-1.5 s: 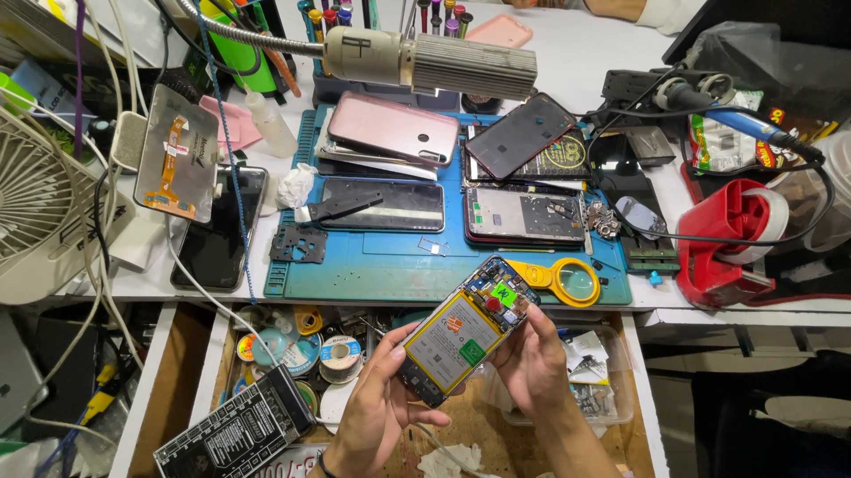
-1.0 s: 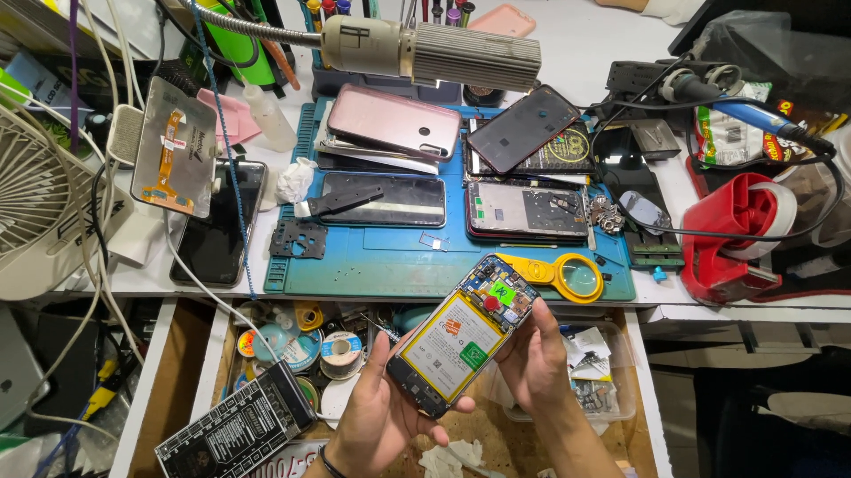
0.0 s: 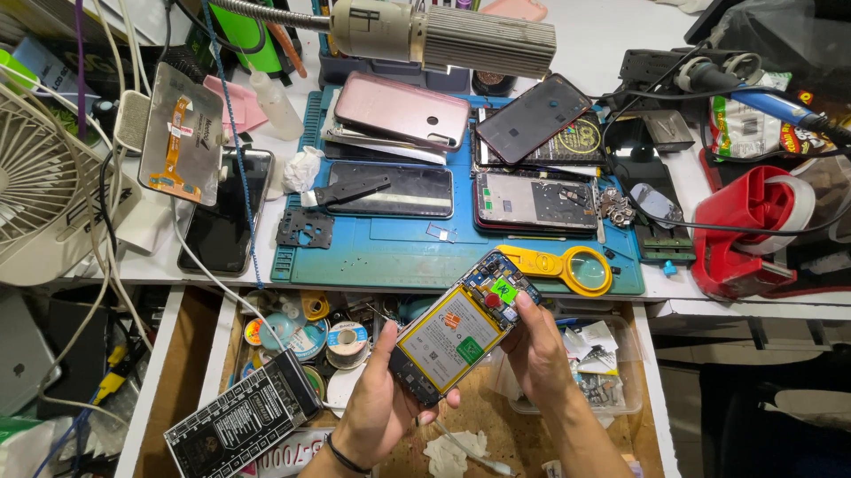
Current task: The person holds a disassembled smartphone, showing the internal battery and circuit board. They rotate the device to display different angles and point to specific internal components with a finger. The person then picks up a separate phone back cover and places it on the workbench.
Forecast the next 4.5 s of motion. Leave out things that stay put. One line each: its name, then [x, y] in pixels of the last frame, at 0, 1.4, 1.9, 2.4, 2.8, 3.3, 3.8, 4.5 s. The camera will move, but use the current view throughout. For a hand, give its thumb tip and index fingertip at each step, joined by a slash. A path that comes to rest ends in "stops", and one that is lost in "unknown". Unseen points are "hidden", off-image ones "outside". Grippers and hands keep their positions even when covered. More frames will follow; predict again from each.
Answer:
right hand: [519, 295]/[481, 297] [660, 308]/[585, 316] [614, 312]/[581, 262] [519, 306]/[484, 306] [513, 301]/[484, 295] [513, 302]/[480, 302] [511, 306]/[480, 308] [554, 298]/[523, 252]

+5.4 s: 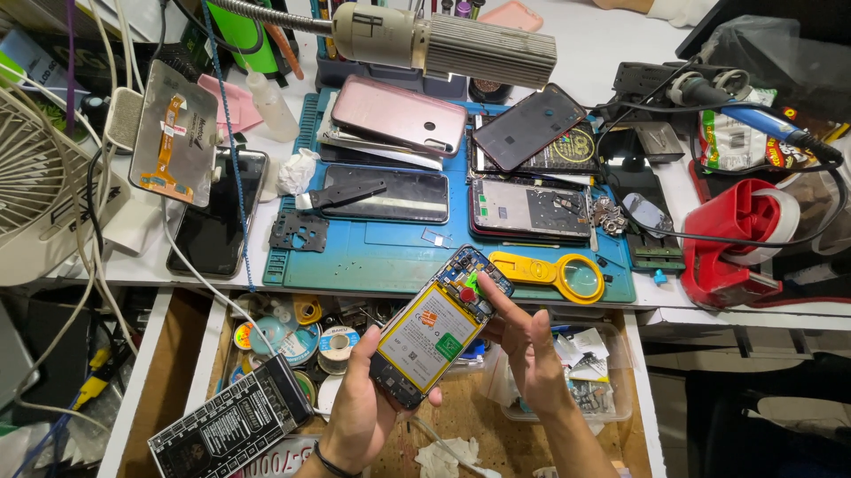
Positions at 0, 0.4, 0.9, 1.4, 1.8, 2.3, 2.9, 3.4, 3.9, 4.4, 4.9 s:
opened smartphone with exposed battery: [440, 327] [439, 326] [439, 326] [431, 317] [449, 330] [441, 326] [454, 337] [455, 337] [454, 337] [452, 332] [443, 326]
left hand: [373, 327]/[431, 329] [373, 326]/[429, 325] [372, 326]/[429, 325] [362, 323]/[424, 323] [384, 326]/[437, 330] [377, 326]/[434, 331] [394, 330]/[445, 332] [393, 330]/[444, 332] [392, 330]/[443, 332] [389, 329]/[442, 330] [376, 324]/[433, 329]
right hand: [547, 313]/[478, 277] [550, 314]/[478, 276] [551, 315]/[479, 277] [587, 305]/[587, 252] [553, 319]/[483, 277] [532, 296]/[502, 265] [502, 301]/[480, 308] [501, 302]/[483, 306] [501, 303]/[477, 309] [555, 297]/[518, 266] [559, 324]/[489, 278]

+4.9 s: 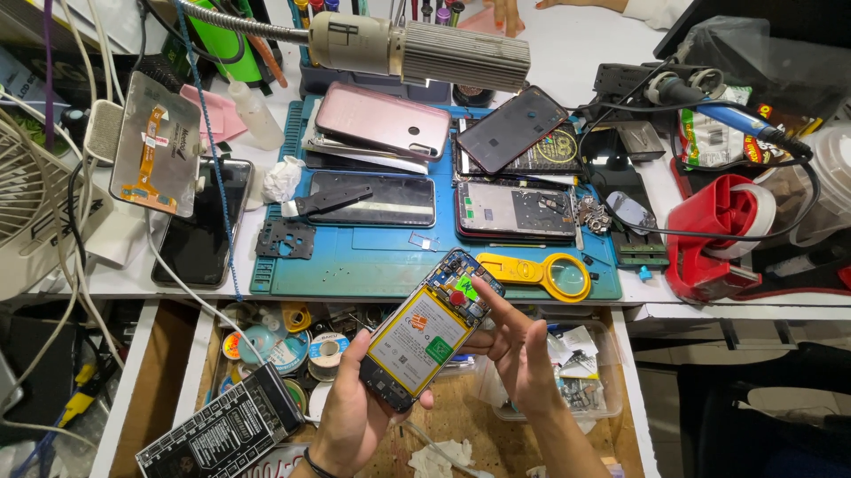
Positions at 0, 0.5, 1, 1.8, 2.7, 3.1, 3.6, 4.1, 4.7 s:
opened smartphone with exposed battery: [431, 329] [431, 330] [424, 323] [426, 323] [431, 324] [457, 329] [449, 338] [445, 344] [448, 354]
left hand: [363, 330]/[421, 333] [362, 330]/[420, 332] [357, 328]/[415, 326] [362, 328]/[419, 326] [367, 332]/[425, 329] [388, 346]/[381, 351] [455, 396]/[443, 410] [461, 391]/[452, 398] [440, 339]/[437, 340]
right hand: [543, 324]/[475, 280] [551, 327]/[471, 289] [566, 343]/[523, 298] [516, 323]/[472, 292] [481, 329]/[470, 314] [472, 332]/[426, 311] [462, 334]/[465, 357] [460, 334]/[450, 363] [460, 338]/[426, 353]

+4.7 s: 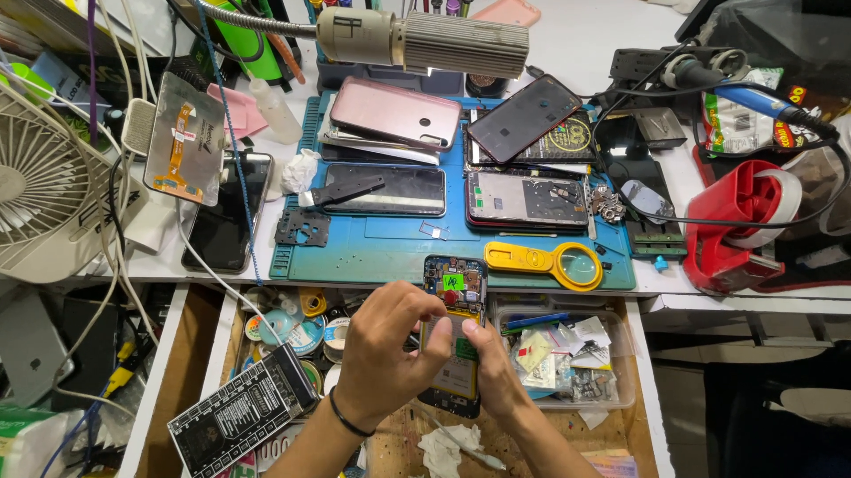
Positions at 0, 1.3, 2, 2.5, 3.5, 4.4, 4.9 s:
left hand: [441, 319]/[439, 320] [470, 313]/[463, 307] [469, 317]/[460, 307] [464, 313]/[462, 308] [460, 313]/[422, 250] [466, 309]/[431, 257] [464, 312]/[434, 261]
right hand: [466, 322]/[433, 337] [475, 323]/[439, 336] [474, 324]/[439, 339] [474, 323]/[438, 337] [463, 324]/[438, 318] [472, 320]/[448, 317] [473, 317]/[446, 313]

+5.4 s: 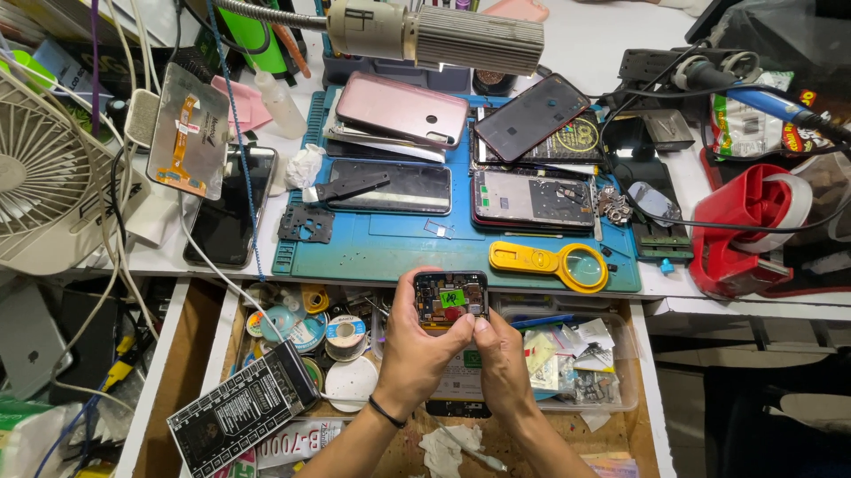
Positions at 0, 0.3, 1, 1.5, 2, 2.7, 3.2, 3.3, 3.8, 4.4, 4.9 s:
opened smartphone with exposed battery: [453, 344] [453, 343] [456, 340] [464, 333] [466, 332] [461, 332] [468, 331] [465, 308] [473, 315] [478, 319] [475, 327]
black phone back cover with red edge: [532, 118] [532, 118] [532, 118] [543, 116] [540, 106] [552, 460] [550, 446] [473, 395] [364, 304] [286, 282] [377, 319]
left hand: [470, 315]/[446, 275] [468, 315]/[442, 275] [465, 306]/[393, 240] [550, 166]/[543, 99] [544, 149]/[521, 82] [524, 452]/[490, 445] [453, 457]/[501, 394] outside/[450, 346] [380, 348]/[365, 286] [249, 305]/[310, 256] [366, 335]/[384, 296]
right hand: [479, 319]/[449, 321] [478, 317]/[447, 321] [484, 310]/[469, 333] [499, 305]/[476, 325] [512, 302]/[478, 320] [492, 302]/[471, 318] [494, 300]/[482, 321] [538, 345]/[500, 304] [524, 304]/[459, 276] [526, 302]/[461, 280] [522, 298]/[452, 290]

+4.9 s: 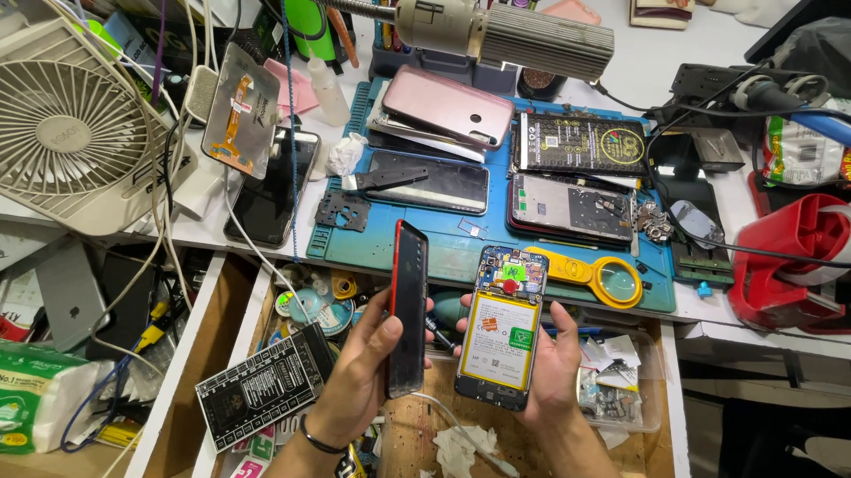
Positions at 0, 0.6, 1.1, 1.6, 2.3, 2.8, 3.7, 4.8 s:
opened smartphone with exposed battery: [501, 328] [512, 322] [460, 352] [467, 348] [475, 344] [476, 341] [483, 354] [471, 355]
black phone back cover with red edge: [407, 309] [396, 258] [522, 195] [540, 184] stops
small black circuit board shield: [343, 210] [343, 210] [343, 210] [343, 210] [348, 213] [343, 217] [418, 287] [450, 267]
left hand: [397, 323]/[414, 287] [382, 269]/[394, 229] [504, 187]/[523, 154] [540, 157]/[532, 146] [308, 212]/[329, 205] [315, 228]/[326, 203] [404, 312]/[403, 256] [427, 294]/[432, 280]
right hand: [553, 303]/[481, 289] [570, 302]/[495, 284] [488, 316]/[432, 316] [497, 314]/[444, 309] [512, 309]/[451, 303] [529, 304]/[458, 300] [529, 317]/[472, 303] [533, 323]/[470, 320]

